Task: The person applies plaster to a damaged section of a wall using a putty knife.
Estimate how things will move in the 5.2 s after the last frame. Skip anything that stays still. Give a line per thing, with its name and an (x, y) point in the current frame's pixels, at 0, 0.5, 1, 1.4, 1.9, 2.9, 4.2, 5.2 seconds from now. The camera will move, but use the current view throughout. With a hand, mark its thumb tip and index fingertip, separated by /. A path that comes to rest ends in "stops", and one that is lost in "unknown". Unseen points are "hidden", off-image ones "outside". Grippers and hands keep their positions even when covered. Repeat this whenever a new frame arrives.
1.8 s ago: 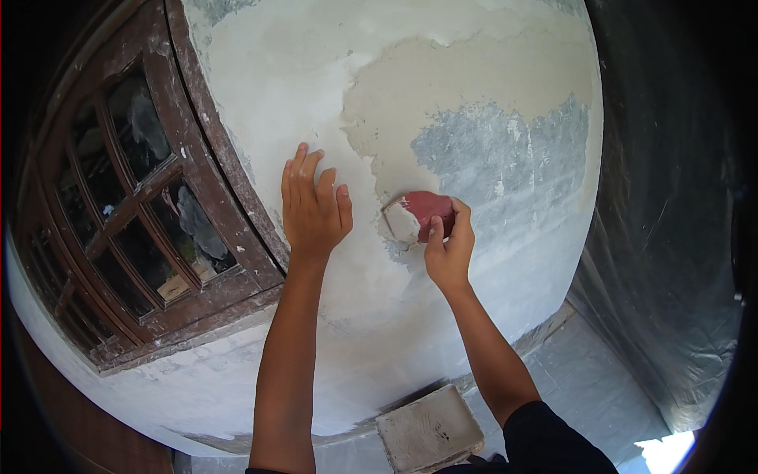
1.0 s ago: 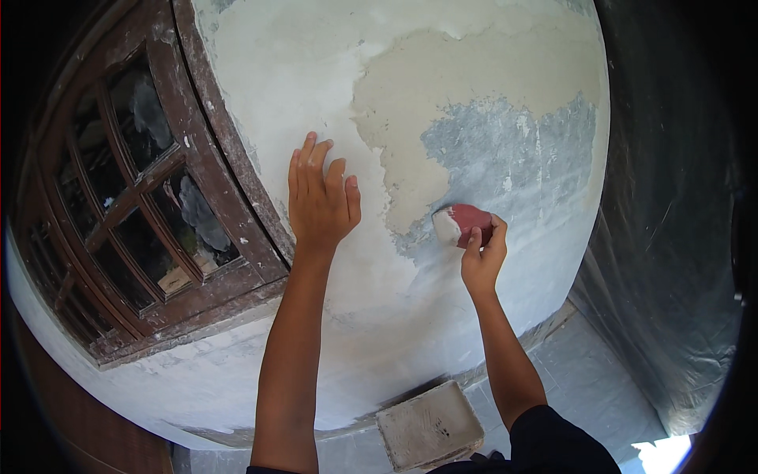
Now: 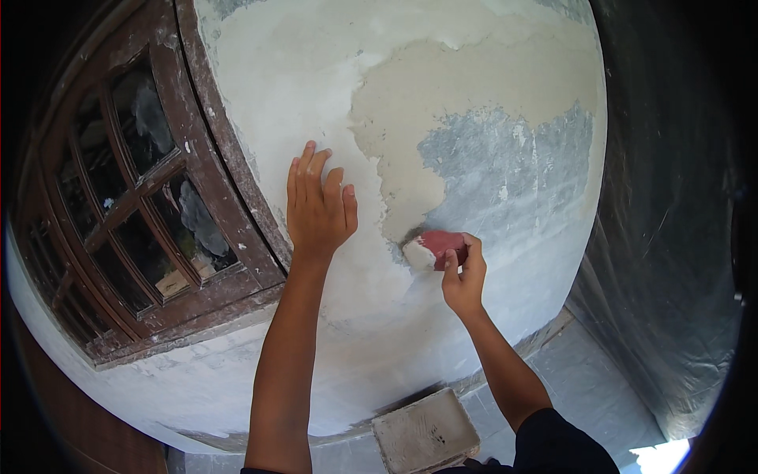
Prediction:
red plastic putty knife: (434, 250) (460, 237) (457, 234) (444, 233) (465, 217) (432, 218) (446, 219) (454, 216)
right hand: (457, 246)/(462, 232) (469, 241)/(477, 225) (463, 241)/(471, 227) (462, 234)/(470, 219) (470, 224)/(483, 210) (453, 219)/(465, 200) (460, 225)/(471, 208) (466, 220)/(477, 201)

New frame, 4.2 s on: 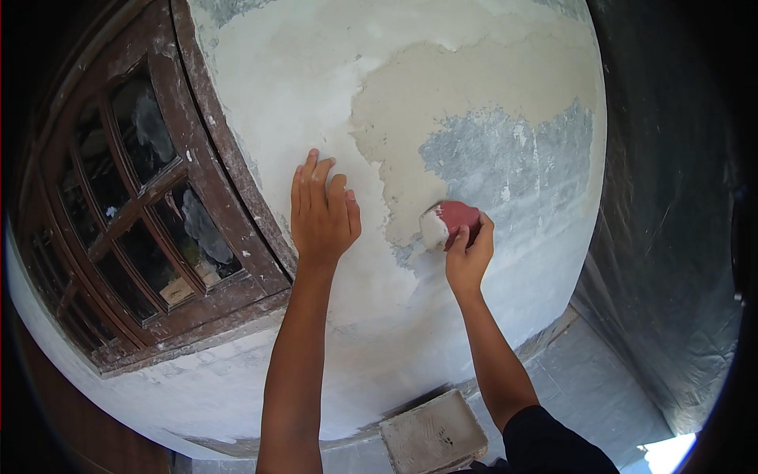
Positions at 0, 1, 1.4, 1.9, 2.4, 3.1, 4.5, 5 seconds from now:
red plastic putty knife: (449, 224) (457, 220) (425, 228) (465, 220) (456, 226) (445, 239) (424, 254) (440, 256)
right hand: (463, 230)/(474, 212) (469, 224)/(480, 205) (453, 230)/(463, 212) (472, 225)/(484, 209) (466, 232)/(476, 218) (458, 242)/(469, 236) (444, 261)/(455, 249) (450, 258)/(460, 246)

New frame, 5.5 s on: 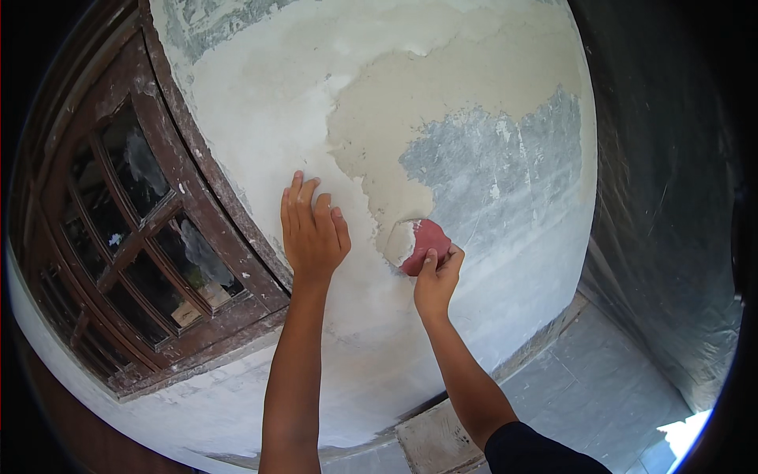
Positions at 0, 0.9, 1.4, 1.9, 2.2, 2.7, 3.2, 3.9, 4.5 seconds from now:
red plastic putty knife: (417, 245) (411, 257) (444, 252) (452, 294) (456, 344) (474, 412) (473, 422) stops
left hand: (331, 207)/(326, 192) (331, 208)/(327, 194) (331, 208)/(327, 192) (380, 285)/(377, 274) (410, 360)/(409, 350) (432, 435)/(431, 424) (443, 460)/(442, 448) (444, 464)/(443, 452) (443, 469)/(441, 456)
right hand: (435, 254)/(443, 246) (437, 265)/(448, 256) (454, 257)/(462, 252) (464, 299)/(468, 295) (469, 346)/(473, 341) (482, 411)/(484, 405) (477, 422)/(477, 416) stops

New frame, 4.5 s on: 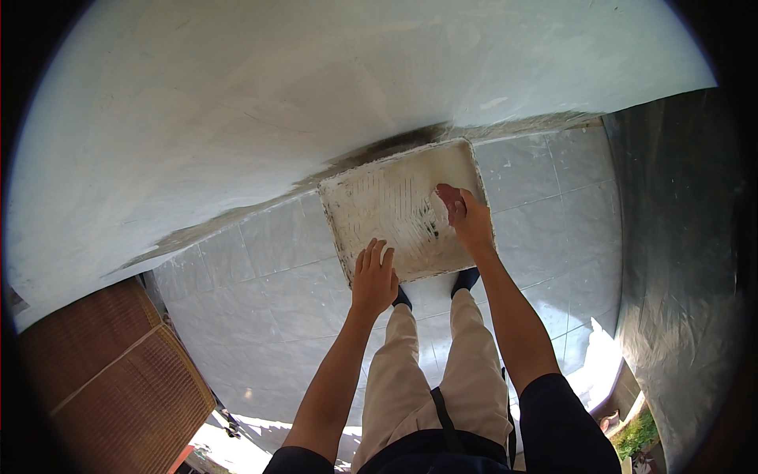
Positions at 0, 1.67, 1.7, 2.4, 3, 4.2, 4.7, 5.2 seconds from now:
red plastic putty knife: (450, 203) (440, 230) (440, 227) (533, 12) hidden hidden hidden hidden
left hand: (391, 272)/(391, 248) (389, 275)/(388, 252) (387, 273)/(386, 249) (330, 67)/outside unknown
right hand: (456, 202)/(459, 189) (451, 226)/(453, 214) (452, 225)/(453, 215) (556, 41)/(551, 15) unknown

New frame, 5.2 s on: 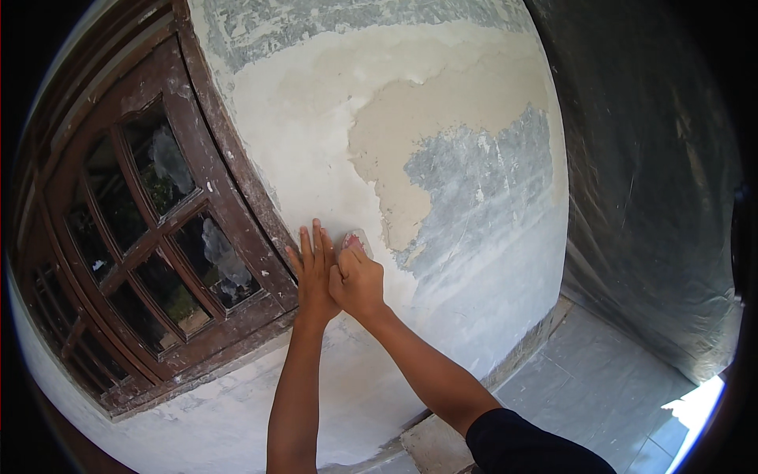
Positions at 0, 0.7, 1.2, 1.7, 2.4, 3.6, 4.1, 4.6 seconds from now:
red plastic putty knife: (355, 242) (414, 241) (407, 200) (393, 229) (390, 204) (394, 208) (393, 192) (395, 174)
left hand: (350, 271)/(322, 229) (363, 277)/(338, 208) stops
right hand: (342, 260)/(347, 268) (432, 237)/(434, 234) (423, 202)/(429, 196) (411, 214)/(414, 208) (410, 190)/(414, 185) (414, 192)/(411, 185) (412, 186)/(411, 180) (414, 176)/(414, 169)

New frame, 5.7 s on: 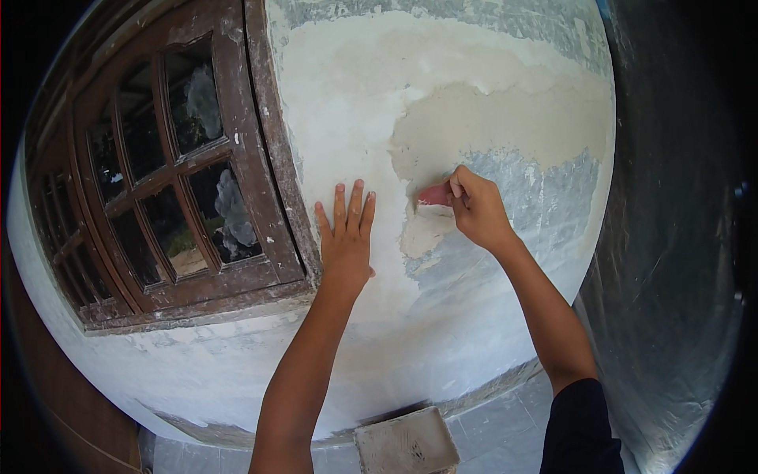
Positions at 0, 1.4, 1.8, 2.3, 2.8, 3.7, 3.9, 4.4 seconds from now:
red plastic putty knife: (435, 199) (424, 212) (424, 208) (423, 201) (446, 205) (450, 230) (425, 232) (479, 222)
right hand: (449, 206)/(452, 203) (450, 201)/(453, 194) (445, 202)/(443, 196) (448, 197)/(449, 188) (464, 204)/(471, 203) (466, 234)/(472, 237) (456, 232)/(462, 233) (490, 227)/(494, 227)

